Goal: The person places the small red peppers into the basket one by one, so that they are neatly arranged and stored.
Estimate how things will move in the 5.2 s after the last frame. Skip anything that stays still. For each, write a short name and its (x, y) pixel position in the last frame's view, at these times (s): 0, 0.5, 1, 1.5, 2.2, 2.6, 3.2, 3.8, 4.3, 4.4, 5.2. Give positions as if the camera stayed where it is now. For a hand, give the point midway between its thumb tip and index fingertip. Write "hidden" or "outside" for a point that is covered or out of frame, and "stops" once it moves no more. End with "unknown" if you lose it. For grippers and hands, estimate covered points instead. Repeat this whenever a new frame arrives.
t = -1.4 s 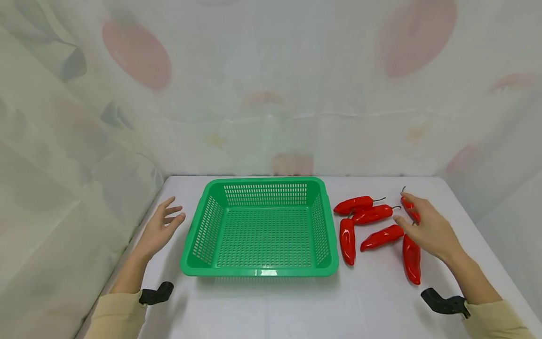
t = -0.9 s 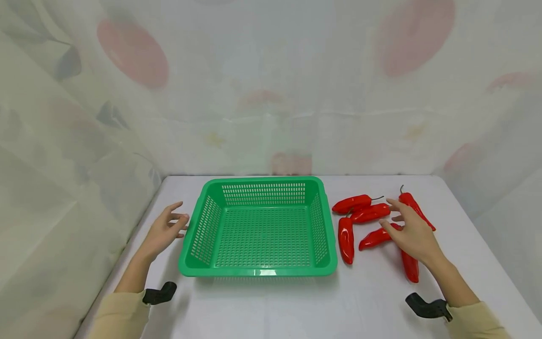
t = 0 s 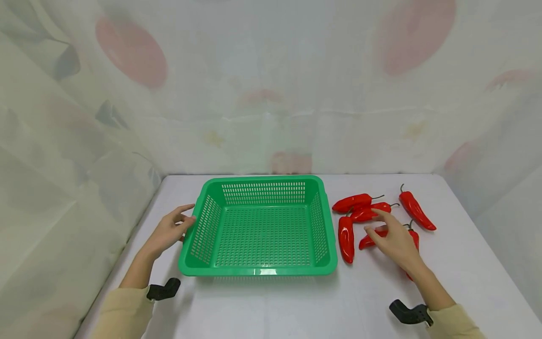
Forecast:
small red pepper: (346, 239) (346, 239) (346, 239) (346, 239) (342, 239) (342, 238) (341, 237) (344, 233) (348, 224) (350, 222) (346, 201)
right hand: (365, 222) (360, 225) (351, 227) (344, 228) (338, 229) (337, 229) (337, 230) (341, 225) (345, 215) (345, 213) (343, 194)

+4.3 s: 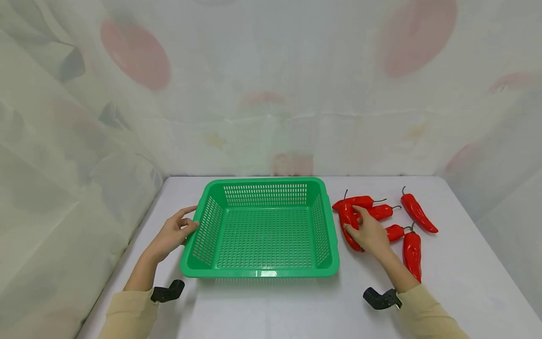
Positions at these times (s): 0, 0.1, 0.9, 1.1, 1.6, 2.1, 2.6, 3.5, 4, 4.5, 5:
small red pepper: (349, 226) (351, 224) (347, 203) (343, 201) (326, 200) (306, 203) (288, 206) (263, 215) (252, 220) (244, 224) (239, 230)
right hand: (346, 217) (347, 215) (344, 195) (339, 194) (322, 193) (299, 193) (282, 197) (256, 208) (245, 215) (237, 221) (232, 228)

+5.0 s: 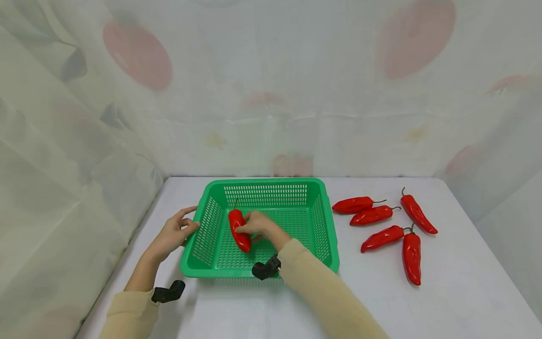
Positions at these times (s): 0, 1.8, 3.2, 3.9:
small red pepper: (239, 231) (225, 247) (220, 246) (220, 246)
right hand: (232, 228) (221, 248) (220, 229) (231, 215)

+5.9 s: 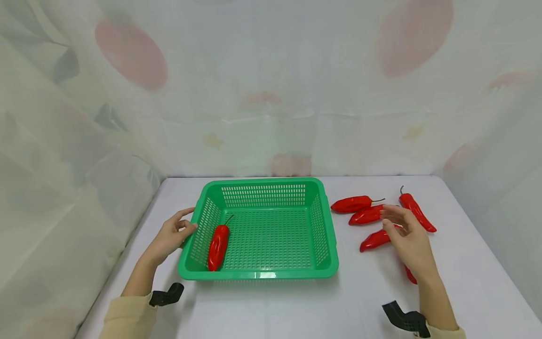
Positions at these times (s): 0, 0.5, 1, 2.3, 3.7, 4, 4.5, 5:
small red pepper: (410, 271) (410, 271) (410, 271) (410, 257) (411, 257) (412, 258) (416, 255) (409, 242)
right hand: (379, 215) (409, 227) (417, 238) (409, 245) (407, 245) (407, 244) (412, 241) (404, 228)

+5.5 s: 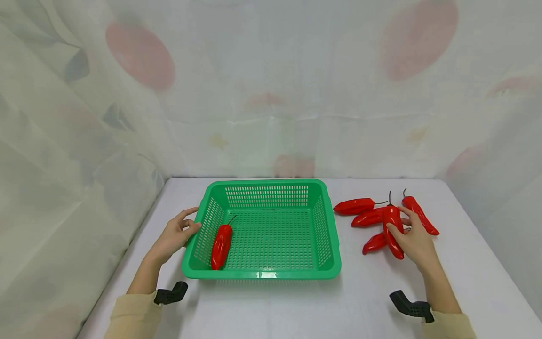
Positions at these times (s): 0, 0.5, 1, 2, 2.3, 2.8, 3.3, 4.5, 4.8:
small red pepper: (393, 232) (379, 218) (363, 208) (321, 202) (309, 204) (284, 210) (269, 213) (247, 231) (245, 235)
right hand: (390, 216) (377, 204) (361, 192) (317, 188) (303, 190) (278, 197) (262, 199) (240, 219) (238, 223)

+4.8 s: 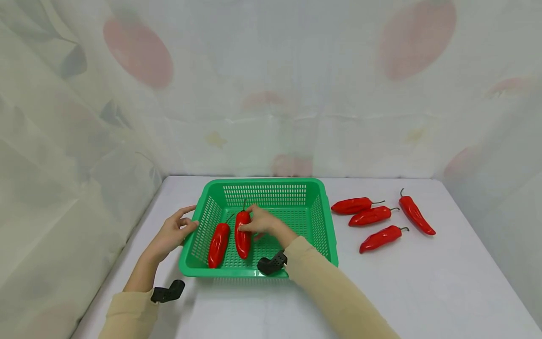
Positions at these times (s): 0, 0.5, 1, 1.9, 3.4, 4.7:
small red pepper: (243, 234) (240, 239) (239, 243) (236, 245) stops
right hand: (236, 221) (234, 228) (233, 232) (232, 232) (228, 220) (243, 196)

